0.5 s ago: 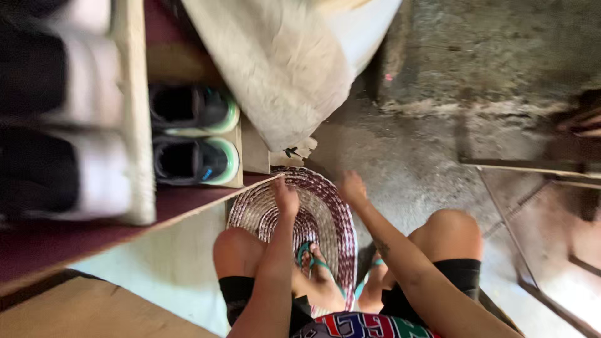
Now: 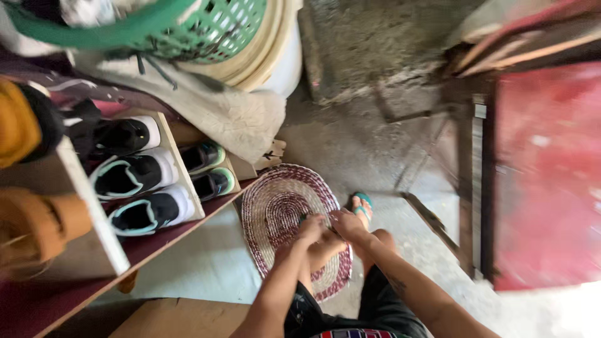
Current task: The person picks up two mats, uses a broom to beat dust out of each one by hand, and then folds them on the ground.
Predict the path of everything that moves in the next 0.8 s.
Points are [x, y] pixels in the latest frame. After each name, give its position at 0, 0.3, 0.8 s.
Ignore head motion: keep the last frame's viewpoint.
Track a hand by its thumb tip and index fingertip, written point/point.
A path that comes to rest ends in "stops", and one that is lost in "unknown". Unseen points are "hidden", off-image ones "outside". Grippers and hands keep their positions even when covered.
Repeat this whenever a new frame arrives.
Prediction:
left hand: [326, 219]/[327, 216] [312, 247]/[313, 240] [351, 271]/[352, 266]
right hand: [332, 221]/[330, 214] [383, 263]/[381, 251] [418, 308]/[419, 294]

